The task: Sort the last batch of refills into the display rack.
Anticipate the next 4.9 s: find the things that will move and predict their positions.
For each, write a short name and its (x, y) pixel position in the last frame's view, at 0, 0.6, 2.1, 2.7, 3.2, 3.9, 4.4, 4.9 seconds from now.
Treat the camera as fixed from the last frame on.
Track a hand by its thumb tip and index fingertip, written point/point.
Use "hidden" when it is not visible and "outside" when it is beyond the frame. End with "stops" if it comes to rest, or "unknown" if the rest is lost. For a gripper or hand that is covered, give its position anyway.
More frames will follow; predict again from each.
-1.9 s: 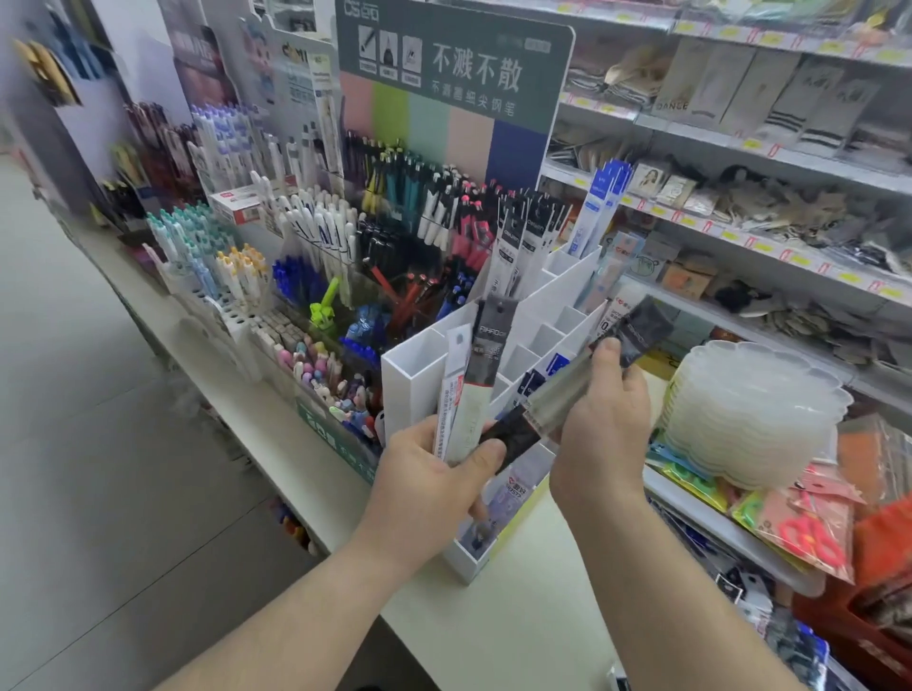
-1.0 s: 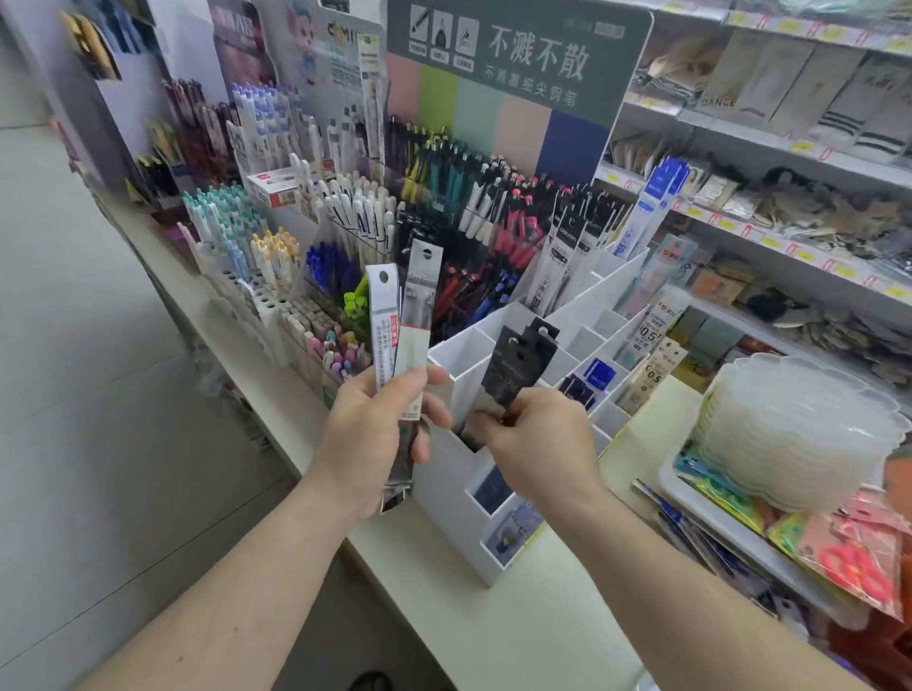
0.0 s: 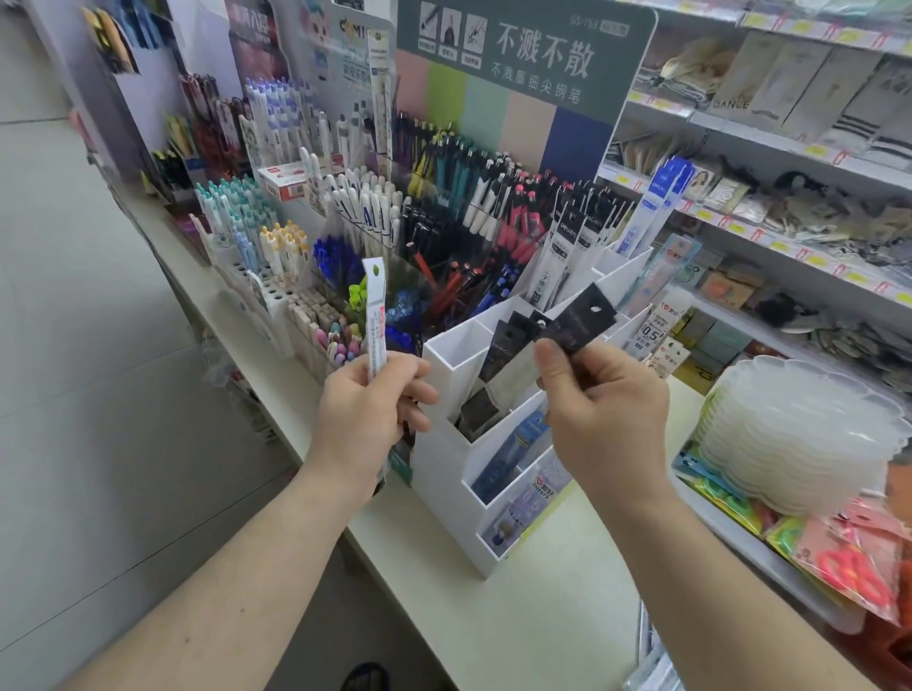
grey and cream refill pack: (534, 363) (477, 387) (489, 383) stops
black-ended white refill pack: (378, 363) (424, 345) (601, 429) (633, 440) (698, 272) (554, 270) (556, 250) (556, 250)
white 0.5 refill pack: (375, 335) (432, 326) (675, 408) (743, 445) (804, 261) (570, 239) (683, 350) (714, 361)
left hand: (409, 358)/(427, 370) (455, 373)/(462, 360) (657, 425)/(694, 436) (661, 380)/(679, 441) (566, 241)/(570, 268) (529, 251)/(560, 234) (689, 414)/(685, 367) (672, 423)/(680, 396)
right hand: (544, 337)/(553, 383) (461, 403)/(502, 436) (673, 362)/(666, 380) (693, 405)/(696, 394) (742, 234)/(748, 260) (553, 246)/(574, 280) (705, 305)/(658, 301) (738, 353)/(719, 350)

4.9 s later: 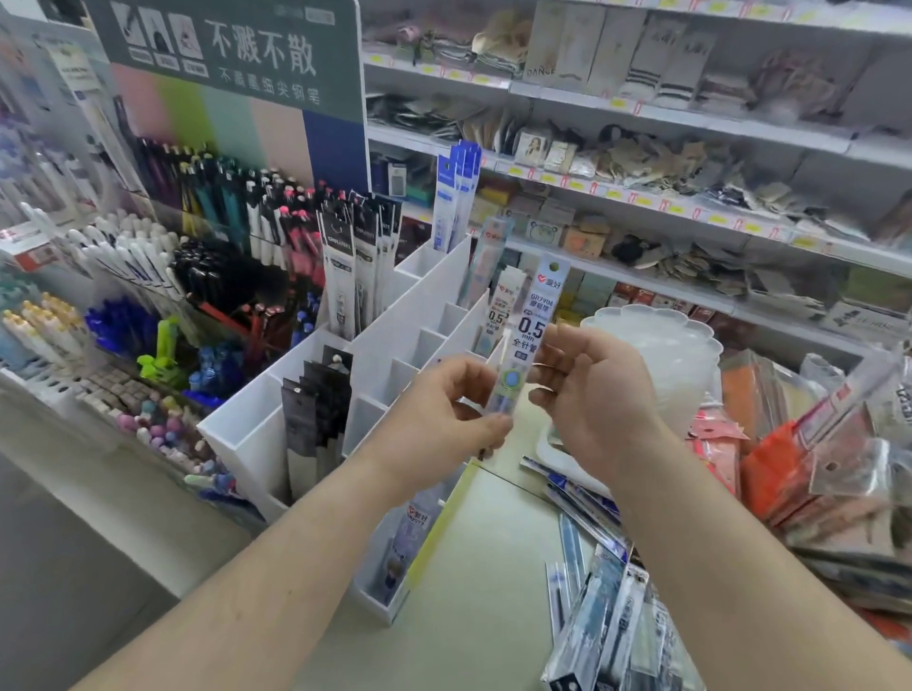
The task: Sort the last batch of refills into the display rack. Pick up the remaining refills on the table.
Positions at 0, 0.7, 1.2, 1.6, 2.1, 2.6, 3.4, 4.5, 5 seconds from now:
white 0.5 refill pack: (523, 349) (501, 311) stops
bundle of assorted refill packs: (591, 620) (591, 620) (591, 620) (591, 620) (591, 620) (570, 644) (531, 583) (556, 539) (585, 571)
left hand: (503, 421)/(501, 394) (468, 381)/(462, 345) (494, 416)/(495, 384) (582, 584)/(543, 537) (633, 634)/(560, 563) (541, 592)/(520, 551) (555, 553)/(546, 501) (551, 522)/(551, 491) (580, 562)/(568, 493)
right hand: (542, 336)/(526, 337) (505, 310)/(509, 332) (505, 335)/(505, 353) (625, 502)/(618, 521) (660, 662)/(642, 660) outside/(643, 672) outside/(601, 676) (519, 672)/(543, 548) unknown

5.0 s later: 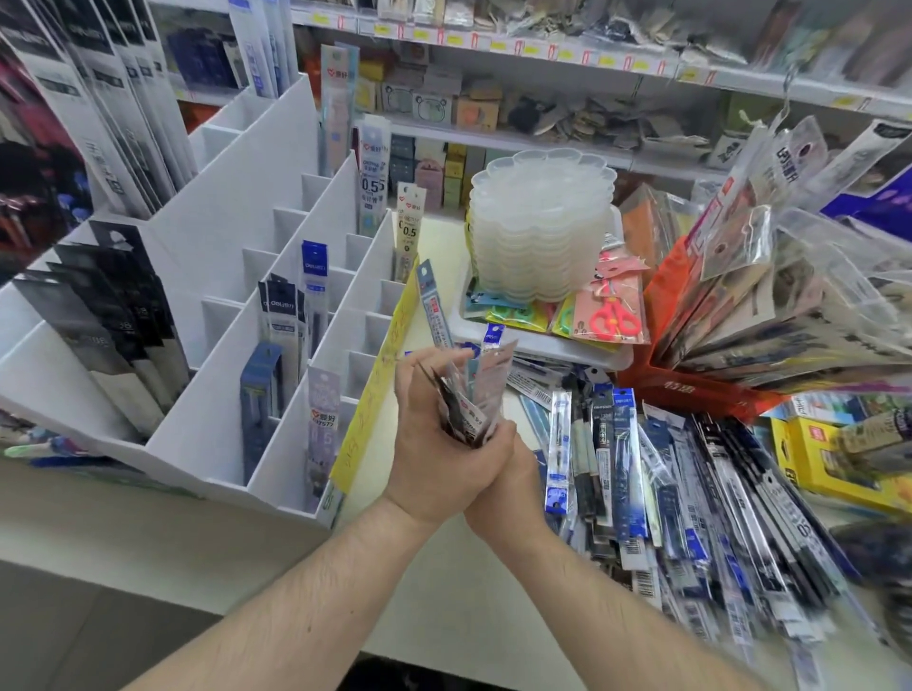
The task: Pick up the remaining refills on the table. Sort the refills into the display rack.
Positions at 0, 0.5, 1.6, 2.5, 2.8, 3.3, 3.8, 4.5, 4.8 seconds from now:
bundle of assorted refill packs: (467, 399) (479, 405) (414, 440) (438, 443) (449, 445) (419, 367) (428, 335) (418, 368) (389, 368)
cream 0.5 refill packs: hidden hidden hidden hidden hidden (411, 343) (432, 316) (433, 337) (500, 313)
pink refill pack: hidden hidden hidden hidden hidden hidden hidden (410, 314) (390, 333)
light blue 0.5 refill pack: hidden hidden hidden hidden hidden (381, 346) (396, 312) (389, 339) (358, 344)
pale blue refill pack: (433, 306) hidden (454, 414) stops
left hand: (495, 412)/(468, 344) (505, 427)/(492, 393) (453, 464)/(405, 378) (473, 469)/(425, 395) (478, 480)/(443, 424) (426, 385)/(452, 354) (442, 360)/(429, 342) (449, 393)/(452, 347) (431, 390)/(426, 355)

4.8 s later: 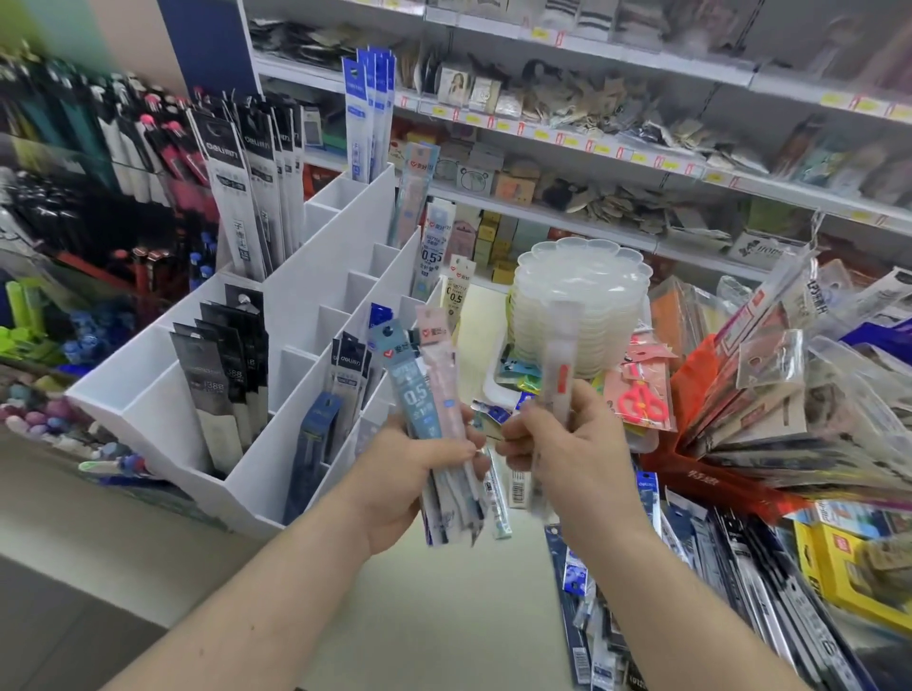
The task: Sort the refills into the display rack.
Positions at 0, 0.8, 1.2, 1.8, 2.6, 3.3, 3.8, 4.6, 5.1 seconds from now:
bundle of assorted refill packs: (432, 427) (437, 429) (432, 432) (421, 422) (364, 330) (379, 346) (430, 414) (432, 440) (428, 422)
cream 0.5 refill packs: (556, 399) (482, 424) (481, 427) (482, 420) (510, 290) (453, 301) (447, 293) stops
pink refill pack: (446, 399) (454, 403) (449, 407) (441, 396) (382, 297) (396, 311) (448, 382) (515, 391) (519, 398)
light blue 0.5 refill pack: (416, 406) (427, 404) (421, 408) (412, 397) (357, 296) (372, 309) (417, 377) (477, 401) (473, 371)
black-ended white refill pack: hidden hidden hidden hidden hidden hidden hidden (455, 435) (452, 411)
left hand: (478, 458)/(476, 423) (484, 458)/(488, 414) (475, 459)/(479, 413) (464, 437)/(468, 405) (413, 338)/(400, 331) (426, 356)/(421, 353) (476, 423)/(483, 401) (478, 455)/(482, 413) (475, 432)/(465, 401)
right hand: (522, 408)/(522, 408) (489, 422)/(492, 415) (477, 426)/(482, 433) (480, 414)/(494, 428) (501, 292)/(499, 310) (441, 314)/(451, 331) (455, 361)/(449, 401) (473, 410)/(486, 429) (527, 384)/(512, 399)

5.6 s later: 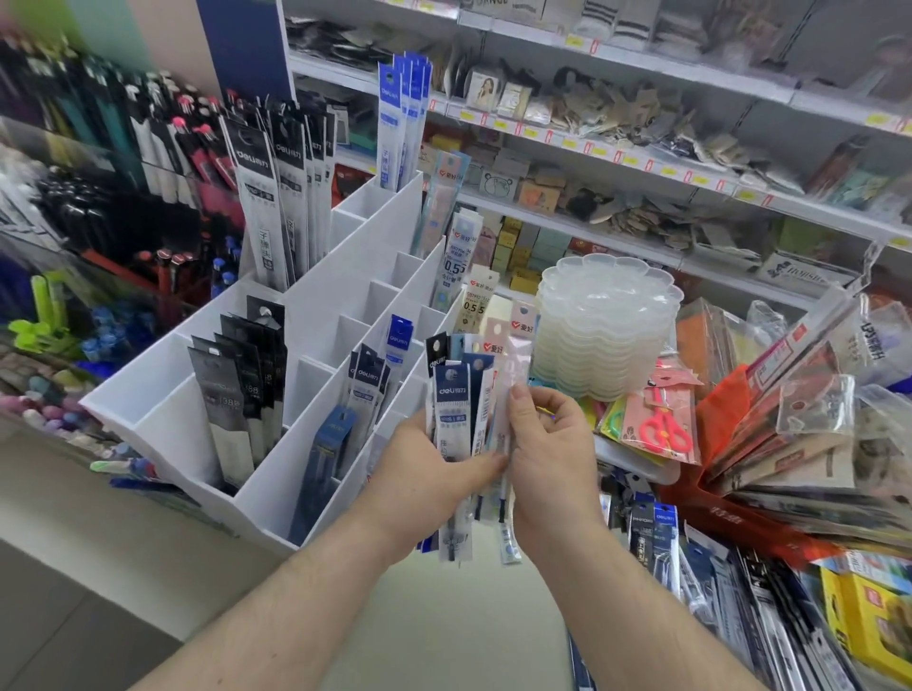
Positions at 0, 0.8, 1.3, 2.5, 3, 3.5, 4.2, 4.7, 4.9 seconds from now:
bundle of assorted refill packs: (457, 442) (367, 347) (375, 368) (444, 468) (448, 471) (342, 476) (302, 497) (363, 482) (314, 469)
pink refill pack: (513, 406) (499, 188) (436, 204) stops
light blue 0.5 refill pack: (502, 413) (502, 194) (446, 198) (444, 206) stops
navy-topped clear refill pack: (453, 445) (360, 340) (367, 359) (441, 468) (489, 479) (476, 424) (364, 392) stops
dark blue refill pack: hidden hidden hidden (469, 431) (462, 472) (366, 466) (331, 484) (418, 476) (488, 408)
black-ended white refill pack: (439, 400) (389, 345) (395, 359) (534, 444) (528, 453) (545, 416) (374, 407) (463, 448) (536, 413)
left hand: (504, 457)/(498, 421) (417, 340)/(407, 327) (424, 365)/(418, 350) (489, 472)/(484, 457) (477, 490)/(483, 451) (370, 492)/(371, 475) (338, 498)/(326, 464) (406, 486)/(402, 449) (358, 461)/(361, 444)
right hand: (511, 385)/(509, 395) (483, 199)/(466, 220) (417, 228)/(429, 232) (511, 416)/(514, 422) (484, 438)/(489, 445) (504, 398)/(514, 405) (357, 416)/(357, 424) (416, 447)/(424, 463) (491, 384)/(498, 403)

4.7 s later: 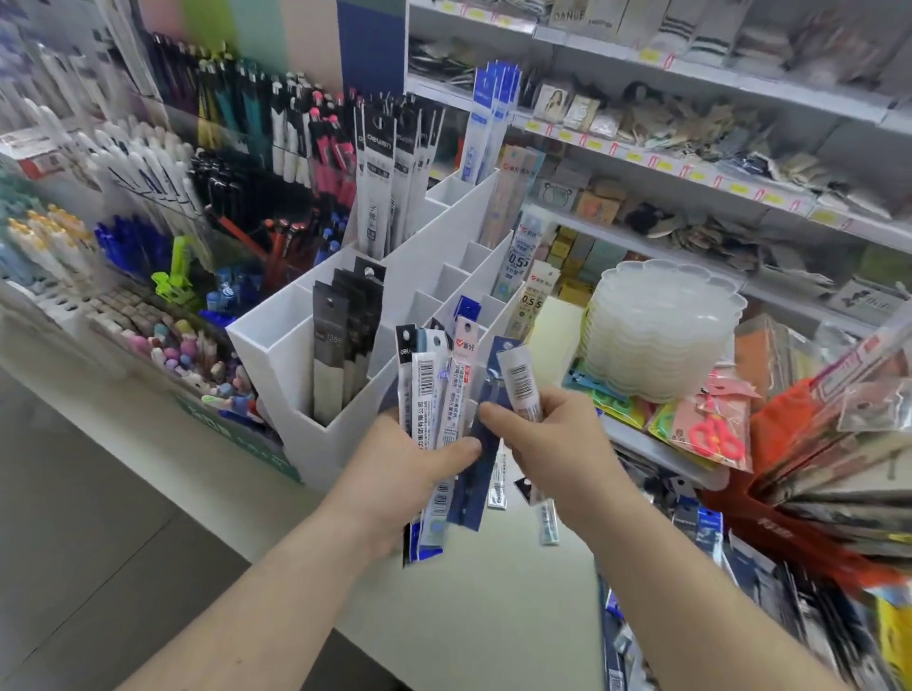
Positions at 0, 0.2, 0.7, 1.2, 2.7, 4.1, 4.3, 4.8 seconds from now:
bundle of assorted refill packs: (432, 435) (392, 416) (338, 424) (375, 446) (510, 439) (345, 304) (312, 308) (270, 301)
dark blue refill pack: (484, 432) (552, 380) (493, 374) (425, 435) (396, 417) stops
black-ended white refill pack: (526, 413) (596, 390) (540, 371) (451, 402) (632, 439) (499, 183) (440, 149) (370, 193)
left hand: (471, 442)/(468, 411) (430, 415)/(434, 401) (370, 432)/(370, 403) (419, 456)/(420, 434) (554, 453)/(562, 446) (396, 335)/(393, 308) (369, 340)/(362, 308) (336, 325)/(315, 286)
right hand: (482, 408)/(489, 422) (555, 360)/(560, 378) (502, 351)/(500, 370) (424, 415)/(444, 444) (619, 467)/(579, 435) (509, 163)/(500, 194) (438, 141)/(434, 175) (371, 195)/(401, 231)

